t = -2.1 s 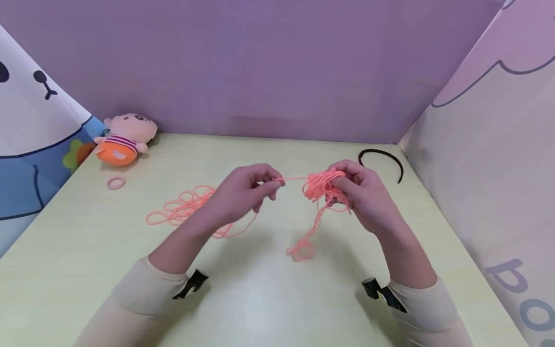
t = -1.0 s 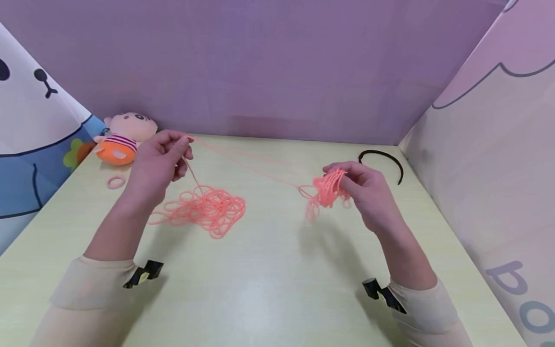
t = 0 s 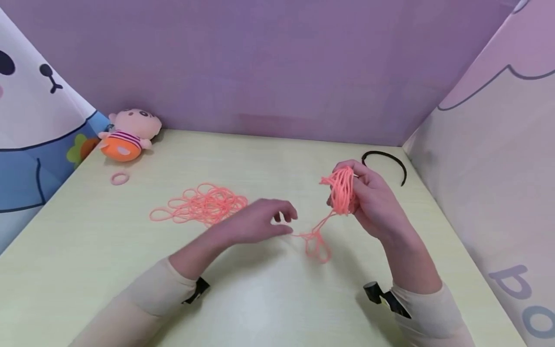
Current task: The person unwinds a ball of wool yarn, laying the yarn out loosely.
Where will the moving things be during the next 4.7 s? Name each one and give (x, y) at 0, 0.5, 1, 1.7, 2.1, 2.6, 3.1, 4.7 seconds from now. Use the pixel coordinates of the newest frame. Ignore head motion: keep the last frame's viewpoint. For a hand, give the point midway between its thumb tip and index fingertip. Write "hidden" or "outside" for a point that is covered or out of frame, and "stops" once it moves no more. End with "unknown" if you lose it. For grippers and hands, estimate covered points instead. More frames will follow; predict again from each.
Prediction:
coral pink ball of wool yarn: (343, 189) (355, 184) (357, 183) (344, 181) (339, 184) (339, 185) (344, 184) (367, 178)
left hand: (290, 225) (282, 226) (233, 193) (177, 178) (201, 179) (248, 219) (241, 219) unknown
right hand: (335, 174) (343, 168) (348, 163) (345, 168) (341, 170) (339, 169) (345, 166) (366, 157)

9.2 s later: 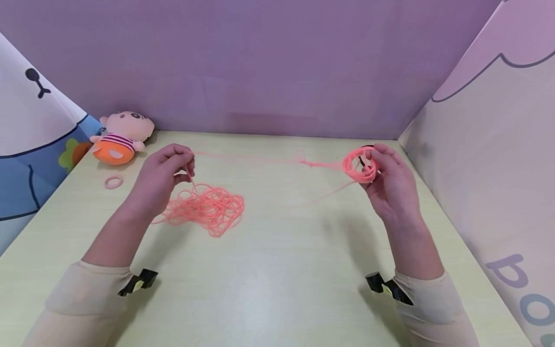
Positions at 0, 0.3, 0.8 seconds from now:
coral pink ball of wool yarn: (360, 165) (359, 169) (347, 183)
left hand: (191, 155) (165, 145) (133, 139)
right hand: (369, 147) (364, 149) (344, 162)

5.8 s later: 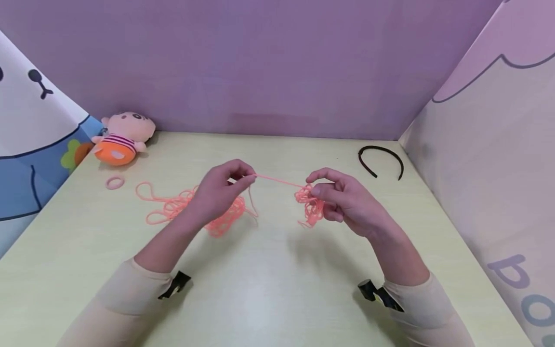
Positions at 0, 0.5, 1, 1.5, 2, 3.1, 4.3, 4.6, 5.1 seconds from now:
coral pink ball of wool yarn: (310, 202) (313, 201) (308, 186) (302, 195) (302, 195) (321, 178) (341, 165) (326, 174) (334, 168)
left hand: (252, 179) (205, 158) (163, 142) (198, 155) (272, 206) (191, 153) (205, 169) (259, 189) (281, 210)
right hand: (308, 190) (309, 190) (310, 189) (308, 191) (309, 191) (335, 167) (362, 156) (347, 163) (356, 158)

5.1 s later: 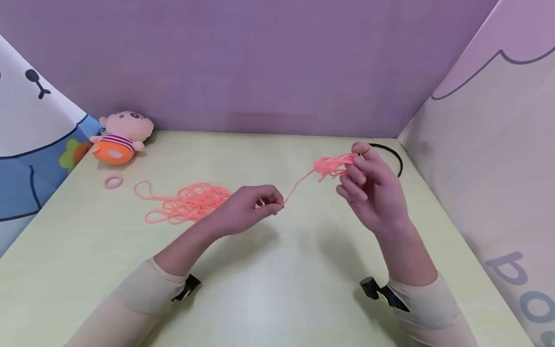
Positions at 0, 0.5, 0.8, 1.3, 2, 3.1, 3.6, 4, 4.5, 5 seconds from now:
coral pink ball of wool yarn: (331, 166) (325, 169) (326, 171) (326, 170) (312, 179) (318, 181) (322, 182) (320, 182) (308, 191) (305, 192)
left hand: (278, 209) (224, 164) (200, 159) (180, 166) (279, 190) (221, 153) (187, 137) (188, 140) (275, 184) (270, 187)
right hand: (353, 157) (349, 158) (348, 159) (347, 160) (330, 169) (334, 167) (334, 167) (330, 169) (314, 180) (311, 181)

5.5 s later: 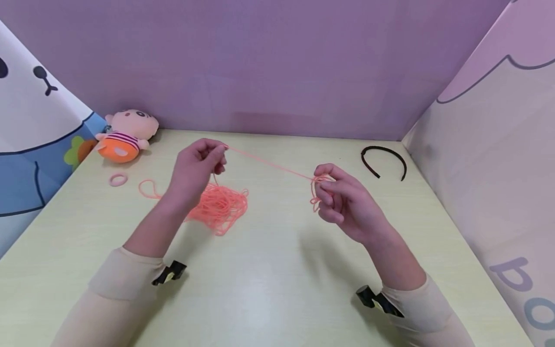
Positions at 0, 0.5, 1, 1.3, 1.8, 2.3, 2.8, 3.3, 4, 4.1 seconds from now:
coral pink ball of wool yarn: (316, 189) (310, 179) (311, 184) (308, 185) (304, 184) (305, 180) (312, 186) (311, 188) stops
left hand: (224, 148) (181, 135) (227, 151) (283, 188) (273, 192) (227, 156) (187, 139) (209, 147) (280, 204) (268, 190)

